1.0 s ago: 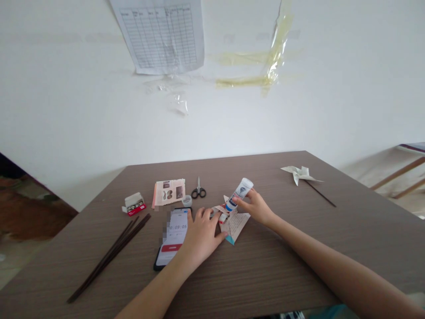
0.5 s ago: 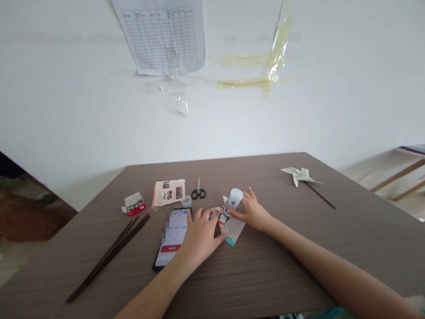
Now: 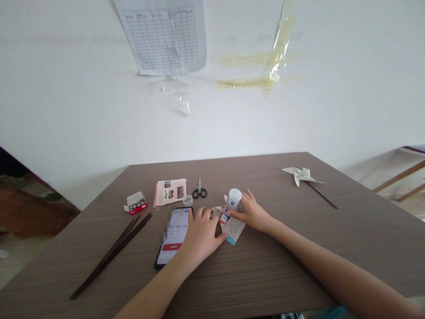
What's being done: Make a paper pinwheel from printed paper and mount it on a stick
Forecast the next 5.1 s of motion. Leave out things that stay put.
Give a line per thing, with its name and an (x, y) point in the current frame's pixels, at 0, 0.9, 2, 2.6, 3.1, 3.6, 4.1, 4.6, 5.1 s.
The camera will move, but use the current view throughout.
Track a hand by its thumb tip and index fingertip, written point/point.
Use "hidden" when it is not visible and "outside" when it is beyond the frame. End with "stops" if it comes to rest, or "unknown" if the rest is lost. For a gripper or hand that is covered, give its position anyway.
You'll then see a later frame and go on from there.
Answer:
white glue bottle with blue top: (232, 203) (240, 191) (250, 184) (247, 184) (235, 182) (213, 175) (205, 174) stops
printed paper pinwheel with blue tip: (228, 222) (228, 220) (228, 219) (225, 219) (224, 219) (221, 219) stops
left hand: (222, 235)/(222, 213) (221, 235)/(222, 216) (221, 234)/(222, 216) (217, 232)/(220, 217) (217, 232)/(218, 218) (213, 233)/(214, 217) stops
right hand: (224, 214)/(225, 205) (233, 196)/(234, 194) (244, 186)/(245, 184) (243, 188)/(254, 186) (233, 188)/(235, 181) (213, 180)/(212, 174) (205, 181)/(204, 170) (223, 224)/(221, 217) (226, 226)/(224, 225)

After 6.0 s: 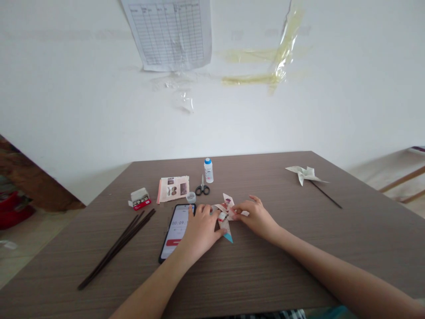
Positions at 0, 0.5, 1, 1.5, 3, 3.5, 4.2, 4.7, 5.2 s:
left hand: (220, 230)/(220, 215) (222, 230)/(222, 215) (222, 230)/(221, 214) (223, 225)/(223, 210) (225, 226)/(229, 213) stops

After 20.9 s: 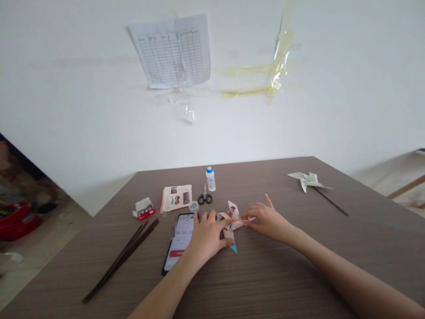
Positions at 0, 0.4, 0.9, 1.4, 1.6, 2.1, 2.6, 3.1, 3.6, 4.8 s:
left hand: (231, 242)/(230, 222) (231, 242)/(229, 218) (230, 242)/(230, 219) (231, 243)/(231, 221) (231, 242)/(231, 218) (231, 241)/(233, 222) (230, 242)/(230, 220) (229, 241)/(228, 216) (220, 233)/(224, 218) (150, 209)/(150, 214)
right hand: (245, 221)/(240, 223) (244, 222)/(240, 225) (244, 223)/(240, 226) (245, 223)/(241, 225) (245, 223)/(241, 225) (244, 224)/(240, 226) (242, 222)/(242, 228) (243, 221)/(239, 224) (244, 219)/(238, 222) (246, 217)/(240, 214)

